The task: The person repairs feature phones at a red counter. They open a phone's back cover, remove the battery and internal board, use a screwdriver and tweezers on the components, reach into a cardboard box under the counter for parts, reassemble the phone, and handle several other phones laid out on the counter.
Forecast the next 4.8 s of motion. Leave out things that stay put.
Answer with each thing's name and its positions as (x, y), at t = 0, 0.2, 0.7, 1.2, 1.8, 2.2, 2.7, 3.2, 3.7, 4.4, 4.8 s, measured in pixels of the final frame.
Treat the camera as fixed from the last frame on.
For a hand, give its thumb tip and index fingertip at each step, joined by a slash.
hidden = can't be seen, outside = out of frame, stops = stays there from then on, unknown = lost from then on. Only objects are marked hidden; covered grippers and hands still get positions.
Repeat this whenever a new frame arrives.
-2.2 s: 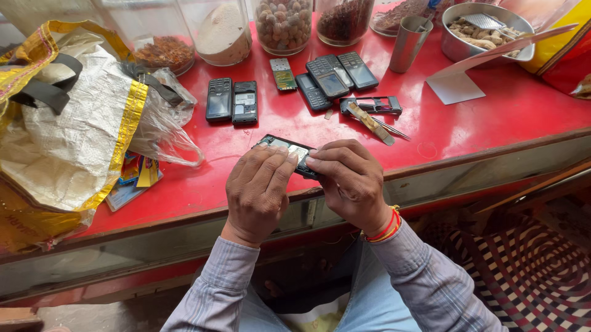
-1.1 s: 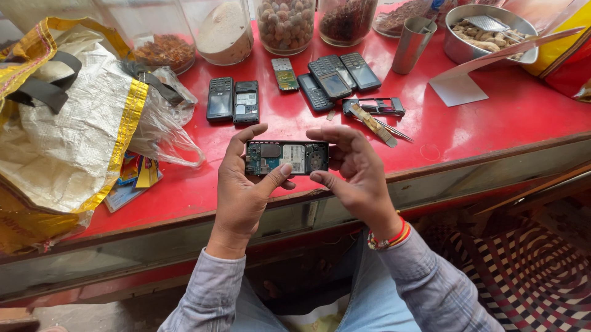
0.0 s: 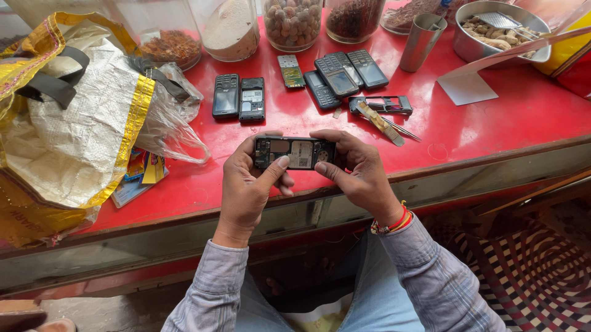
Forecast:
black feature phone with exposed circuit board: (295, 153) (298, 149) (293, 144) (284, 149) (278, 147) (277, 156) (285, 160) stops
flat blade with tape-wrapped handle: (380, 123) (380, 123) (380, 123) (380, 123) (374, 118) (371, 114) (292, 123) (275, 126) stops
left hand: (284, 159)/(281, 137) (278, 153)/(284, 141) (270, 149)/(272, 141) (274, 152)/(271, 145) (253, 139)/(255, 131) (262, 142)/(262, 132) (275, 144)/(273, 130) (278, 142)/(276, 128) (278, 141)/(276, 127) (271, 142)/(273, 134) (275, 142)/(275, 132)
right hand: (316, 167)/(312, 135) (320, 163)/(319, 128) (316, 164)/(314, 141) (275, 151)/(276, 137) (346, 119)/(344, 109) (374, 122)/(382, 112) (307, 126)/(297, 112) (290, 126)/(284, 118) (287, 138)/(292, 132) (283, 127)/(283, 120) (287, 128)/(282, 116)

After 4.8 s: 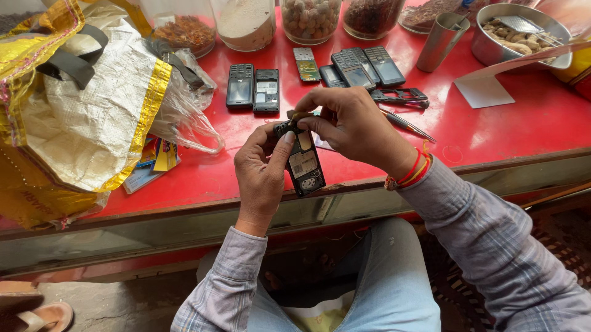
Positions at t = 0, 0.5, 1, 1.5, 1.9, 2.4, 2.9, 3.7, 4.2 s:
black feature phone with exposed circuit board: (301, 158) (303, 161) (302, 158) (290, 150) (294, 148) stops
flat blade with tape-wrapped handle: (303, 115) (315, 105) (316, 106) (386, 112) (430, 116) stops
folded banknotes: (323, 141) (323, 141) (323, 141) (323, 141) (333, 132) (341, 119) (258, 132) (141, 177) (149, 164)
left hand: (290, 136)/(290, 126) (291, 140)/(292, 134) (286, 138)/(288, 133) (279, 133)/(265, 121) (291, 142)/(267, 112) (303, 141)/(293, 124) (261, 136)/(255, 127) (120, 198)/(128, 179) (151, 177)/(147, 174)
right hand: (304, 123)/(299, 110) (293, 136)/(297, 125) (294, 131)/(297, 122) (410, 113)/(407, 90) (334, 146)/(326, 109) (345, 115)/(339, 109) (311, 132)/(309, 113) (368, 126)/(372, 115) (366, 128)/(369, 120)

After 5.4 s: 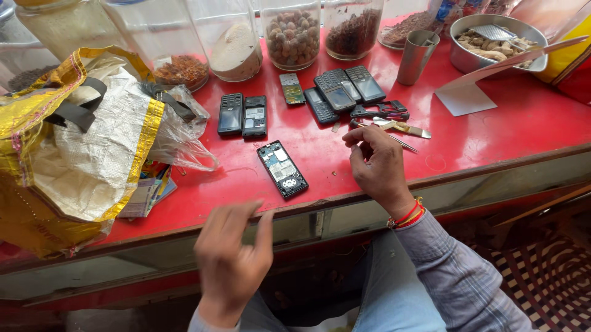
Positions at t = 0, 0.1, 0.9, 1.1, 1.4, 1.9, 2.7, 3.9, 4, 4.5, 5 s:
black feature phone with exposed circuit board: (282, 169) (282, 169) (282, 169) (281, 168) (281, 164) (274, 168) (273, 169) (267, 167) stops
left hand: (264, 217)/(256, 206) (277, 185)/(270, 181) (279, 177)/(272, 165) (262, 175)/(261, 158) (260, 173)/(248, 149) (260, 177)/(245, 145) (261, 182)/(245, 164) (256, 178)/(247, 170) stops
right hand: (355, 145)/(348, 139) (353, 147)/(348, 140) (336, 159)/(333, 150) (280, 197)/(299, 179) (285, 185)/(300, 154) (294, 178)/(298, 138) (291, 173)/(292, 148) (288, 169)/(289, 147) (288, 169)/(287, 144) (281, 176)/(282, 140) (286, 174)/(286, 140)

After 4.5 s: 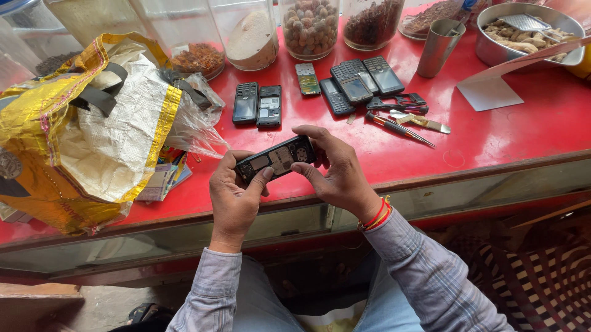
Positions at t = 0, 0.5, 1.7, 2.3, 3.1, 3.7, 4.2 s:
right hand: (293, 167)/(296, 131) (298, 165)/(299, 131) (405, 134)/(410, 124) (402, 137)/(406, 129) (402, 136)/(407, 128) (402, 137)/(407, 129) (311, 171)/(306, 134)

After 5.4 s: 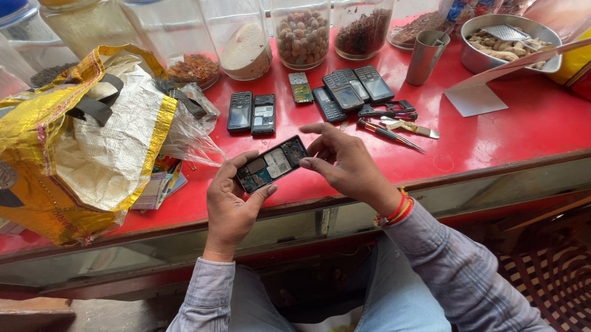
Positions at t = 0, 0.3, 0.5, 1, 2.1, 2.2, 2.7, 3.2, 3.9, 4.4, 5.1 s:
black feature phone with exposed circuit board: (272, 164) (272, 164) (276, 167) (292, 167) stops
small black and orange screwdriver: (390, 136) (387, 133) (386, 133) (384, 136) (392, 122) (394, 122) (407, 116) (381, 121) (371, 126) (370, 143) (375, 136)
left hand: (275, 186)/(257, 150) (279, 180)/(257, 158) (288, 179)/(263, 167) (317, 193)/(278, 166) (297, 199)/(286, 187) (294, 199)/(286, 188) (295, 200)/(288, 187) (292, 199)/(289, 186) (289, 198)/(289, 188) (286, 197)/(288, 184) (286, 197)/(289, 183)
right hand: (303, 163)/(302, 131) (381, 127)/(390, 113) (389, 132)/(397, 127) (384, 142)/(390, 135) (395, 128)/(401, 118) (397, 128)/(402, 110) (398, 123)/(410, 111) (376, 129)/(383, 116) (371, 134)/(371, 118) (373, 146)/(376, 142) (414, 128)/(413, 124)

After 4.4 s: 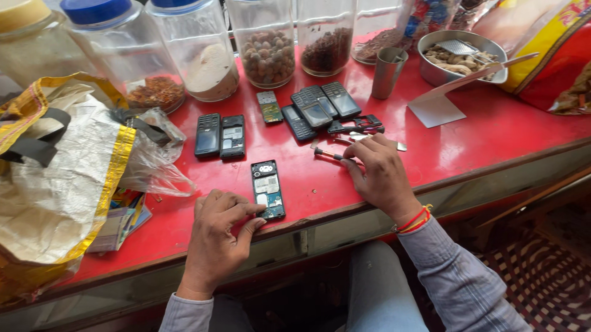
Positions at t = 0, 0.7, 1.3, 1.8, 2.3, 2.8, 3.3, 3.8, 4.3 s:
left hand: (261, 221)/(263, 208) (261, 222)/(263, 207) (265, 221)/(266, 208) (265, 221)/(266, 208) (266, 222)/(267, 209) (272, 220)/(270, 206) (281, 222)/(258, 209) (280, 198)/(244, 188) (270, 199)/(268, 207)
right hand: (346, 161)/(348, 158) (383, 141)/(382, 137) (383, 142)/(383, 138) (382, 142)/(383, 138) (384, 137)/(386, 135) (387, 140)/(390, 141) (378, 140)/(387, 138) (374, 143)/(387, 138) (373, 142)/(386, 139)

